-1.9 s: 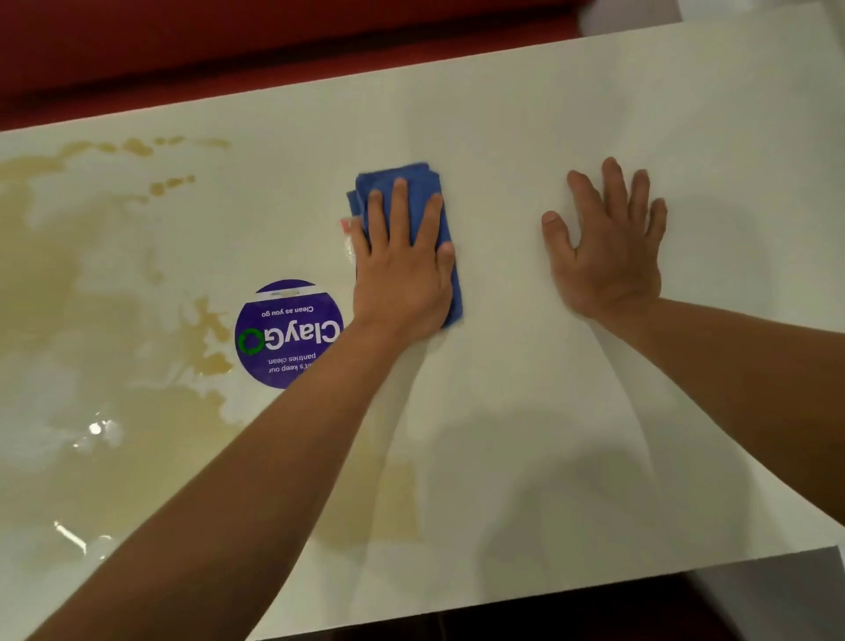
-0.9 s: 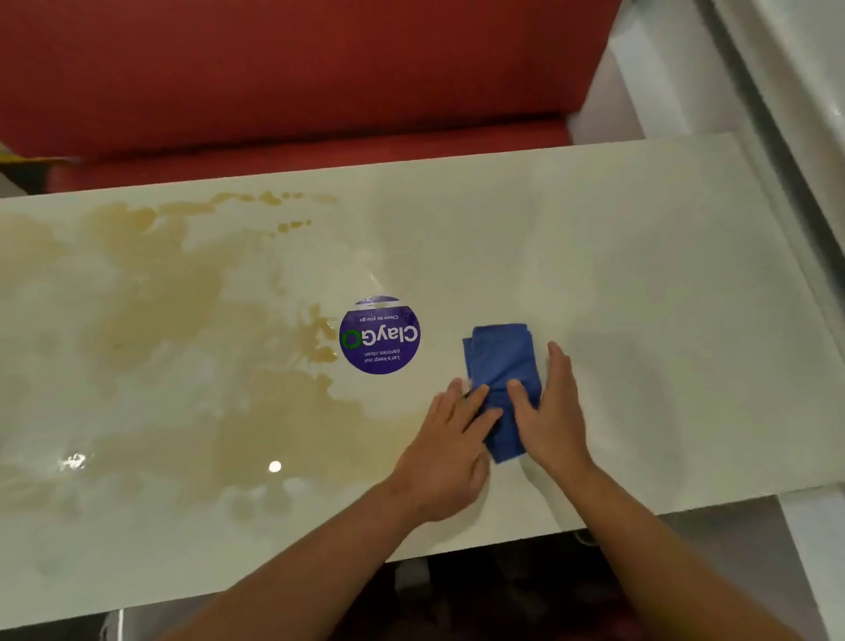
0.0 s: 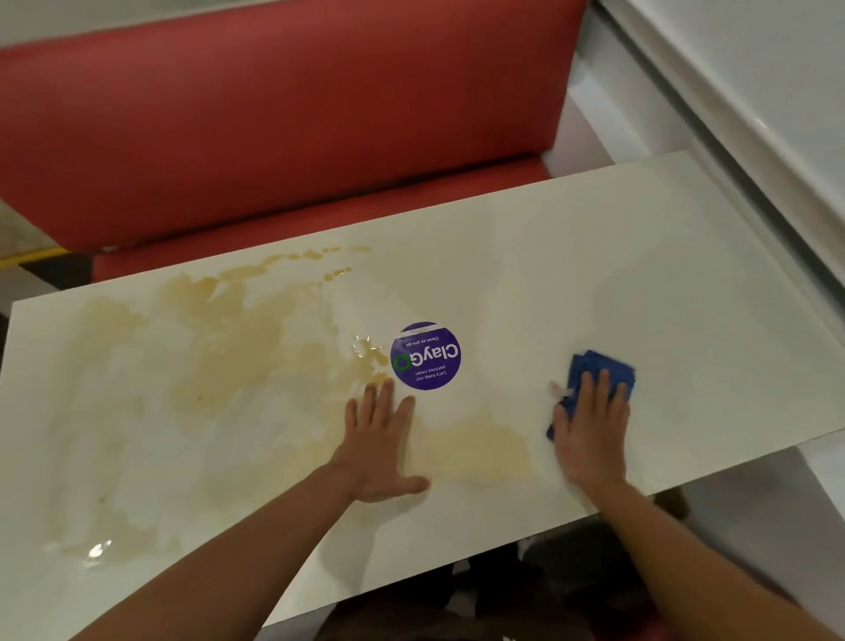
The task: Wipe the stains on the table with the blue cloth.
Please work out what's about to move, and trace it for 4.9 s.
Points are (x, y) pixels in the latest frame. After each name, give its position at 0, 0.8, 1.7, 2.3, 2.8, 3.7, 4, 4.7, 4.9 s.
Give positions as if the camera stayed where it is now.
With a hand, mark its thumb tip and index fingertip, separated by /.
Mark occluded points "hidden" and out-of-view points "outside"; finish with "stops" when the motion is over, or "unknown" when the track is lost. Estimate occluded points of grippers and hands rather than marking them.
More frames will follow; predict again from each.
blue cloth: (591, 400) (554, 450) (530, 451) (519, 462) (521, 407) (491, 438) (514, 364) (523, 385) (492, 458)
left hand: (430, 480)/(407, 394) (426, 489)/(407, 394) (424, 488)/(407, 395) (396, 477)/(374, 396) (387, 485)/(370, 401) stops
right hand: (563, 408)/(589, 383) (527, 447)/(551, 420) (507, 450)/(516, 419) (494, 456)/(504, 426) (491, 401)/(507, 373) (473, 444)/(473, 411) (486, 360)/(501, 341) (499, 381)/(511, 358) (474, 467)/(472, 434)

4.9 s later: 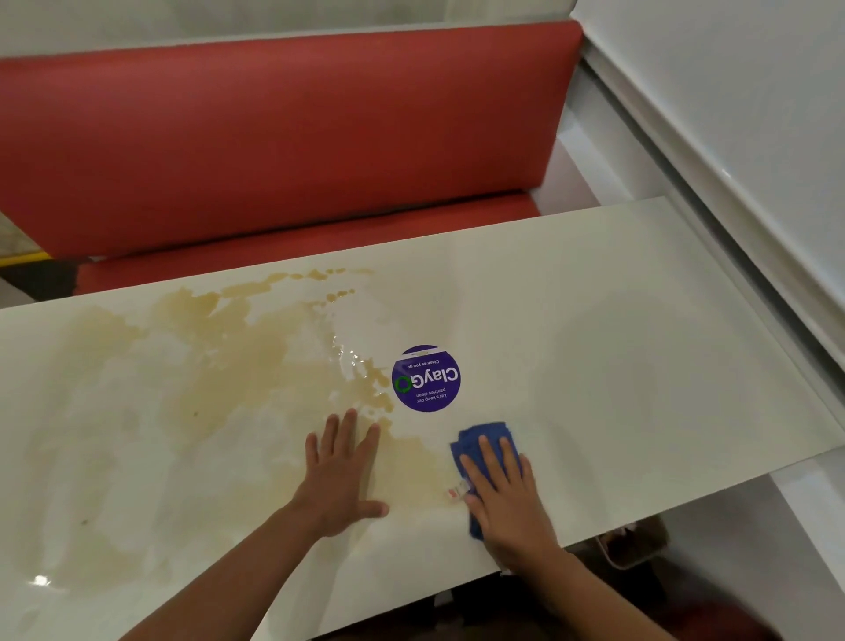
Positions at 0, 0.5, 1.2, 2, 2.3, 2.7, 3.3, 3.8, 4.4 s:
blue cloth: (490, 481) (516, 437) (488, 443) (507, 486) (519, 464) (528, 444) (541, 462) (471, 505) (424, 522)
left hand: (388, 505)/(372, 421) (391, 505)/(373, 421) (389, 506)/(373, 421) (389, 506)/(373, 421) (392, 505)/(373, 420) (388, 507)/(371, 421) (328, 503)/(321, 430) (326, 506)/(321, 434) (325, 509)/(322, 432)
right hand: (473, 490)/(470, 457) (492, 434)/(504, 405) (466, 441)/(477, 415) (482, 483)/(494, 450) (499, 469)/(499, 435) (504, 446)/(517, 416) (507, 443)/(534, 441) (444, 500)/(467, 470) (399, 520)/(420, 486)

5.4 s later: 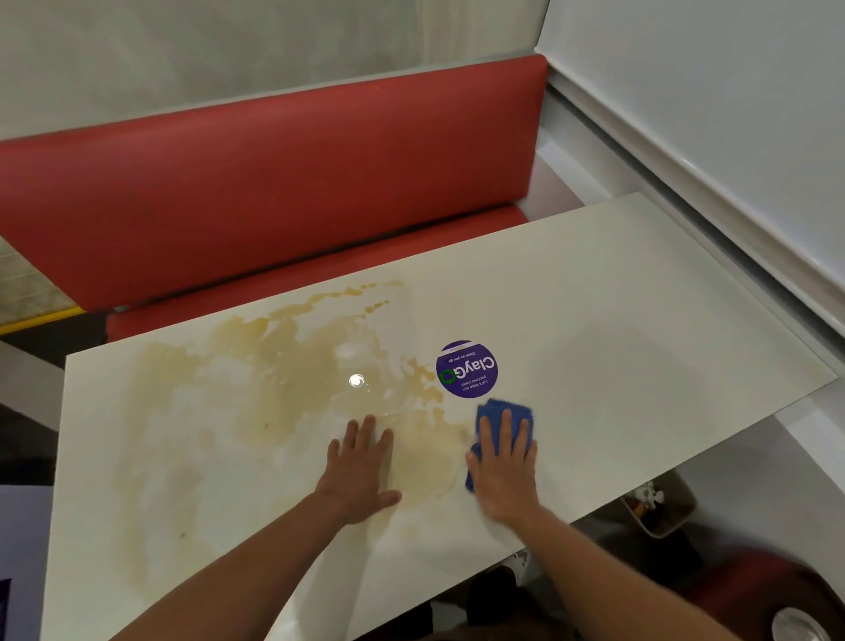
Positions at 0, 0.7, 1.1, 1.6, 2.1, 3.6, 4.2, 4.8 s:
blue cloth: (500, 453) (471, 472) (521, 433) (528, 453) (492, 458) (449, 402) (530, 405) (516, 415)
right hand: (477, 440)/(490, 426) (451, 477)/(456, 445) (491, 425)/(505, 408) (509, 443)/(511, 416) (486, 458)/(481, 428) (430, 414)/(428, 378) (509, 404)/(518, 388) (494, 418)/(500, 403)

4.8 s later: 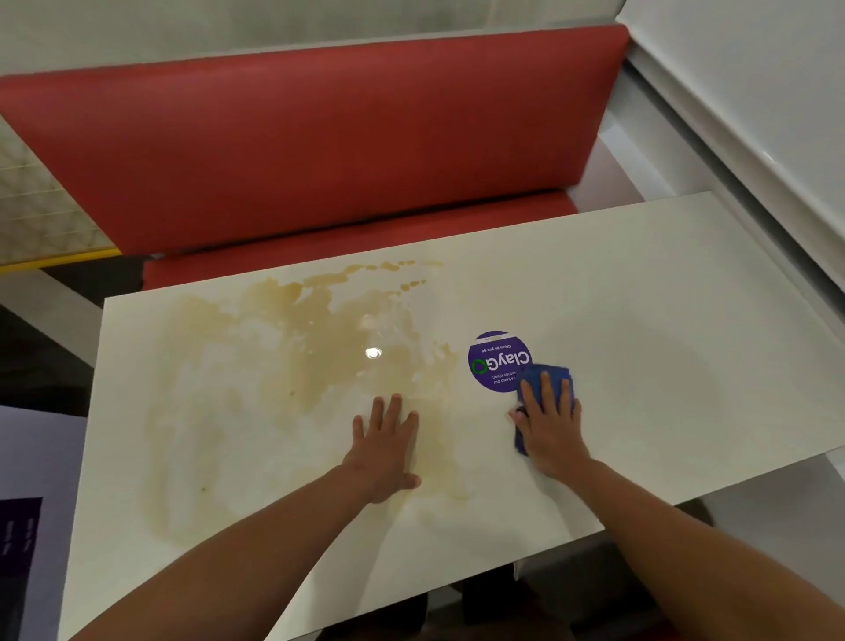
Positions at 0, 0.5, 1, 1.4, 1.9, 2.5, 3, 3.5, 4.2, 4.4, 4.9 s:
blue cloth: (545, 416) (564, 452) (534, 502) (535, 441) (571, 434) (515, 460) (467, 508) (458, 489) (454, 504) (455, 498) (460, 518)
left hand: (420, 477)/(412, 410) (419, 477)/(411, 410) (419, 478)/(411, 409) (421, 477)/(411, 410) (380, 440)/(356, 387) (372, 445)/(348, 398) stops
right hand: (522, 417)/(530, 401) (549, 458)/(544, 429) (521, 505)/(514, 475) (510, 435)/(522, 413) (548, 443)/(556, 419) (500, 464)/(499, 437) (441, 511)/(452, 469) (433, 492)/(443, 454) (423, 511)/(433, 465) (429, 510)/(434, 467) (435, 530)/(441, 486)

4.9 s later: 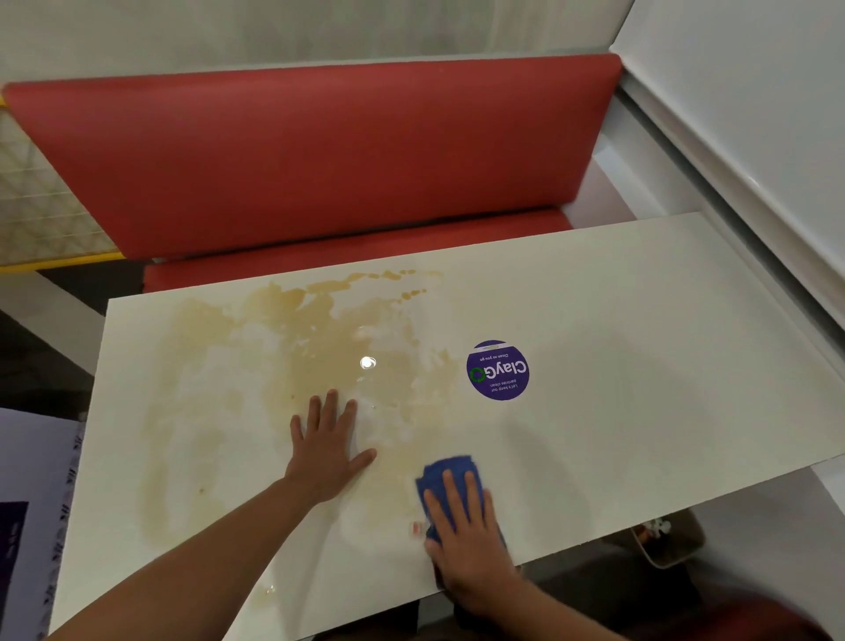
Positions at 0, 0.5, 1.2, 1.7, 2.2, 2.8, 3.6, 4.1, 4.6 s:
blue cloth: (457, 523) (466, 427) (458, 406) (460, 437) (464, 466) (448, 381) (448, 407) (455, 420) (444, 503)
left hand: (373, 448)/(348, 399) (373, 448)/(349, 400) (373, 446)/(349, 399) (373, 446)/(350, 400) (387, 418)/(360, 371) (388, 415)/(367, 375) (388, 415)/(367, 375) (386, 417)/(367, 376) (374, 439)/(364, 398)
right hand: (432, 534)/(438, 492) (447, 438)/(456, 404) (433, 407)/(443, 379) (434, 444)/(443, 415) (440, 475)/(445, 438) (425, 387)/(431, 359) (429, 412)/(435, 388) (429, 427)/(440, 393) (428, 525)/(426, 481)

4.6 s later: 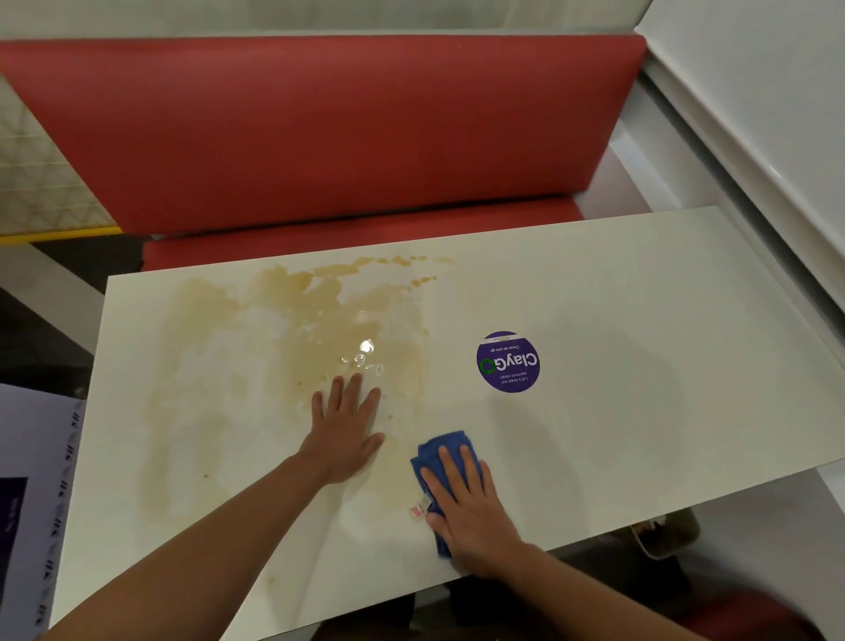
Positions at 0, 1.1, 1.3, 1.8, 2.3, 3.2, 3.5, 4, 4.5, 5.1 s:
blue cloth: (452, 494) (455, 422) (439, 496) (448, 407) (444, 459) (450, 464) (441, 368) (451, 434) (445, 333) (454, 331)
left hand: (382, 429)/(372, 386) (381, 432)/(374, 388) (381, 431)/(374, 388) (382, 431)/(374, 386) (382, 430)/(374, 386) (382, 405)/(376, 372) (388, 384)/(374, 351) (386, 380)/(374, 347) (386, 382)/(375, 344) (470, 325)/(457, 302)
right hand: (435, 516)/(434, 472) (424, 438)/(443, 402) (412, 513)/(421, 470) (420, 414)/(435, 372) (418, 474)/(426, 440) (425, 470)/(431, 436) (417, 369)/(428, 351) (431, 430)/(438, 417) (424, 325)/(435, 303) (543, 304)/(562, 287)

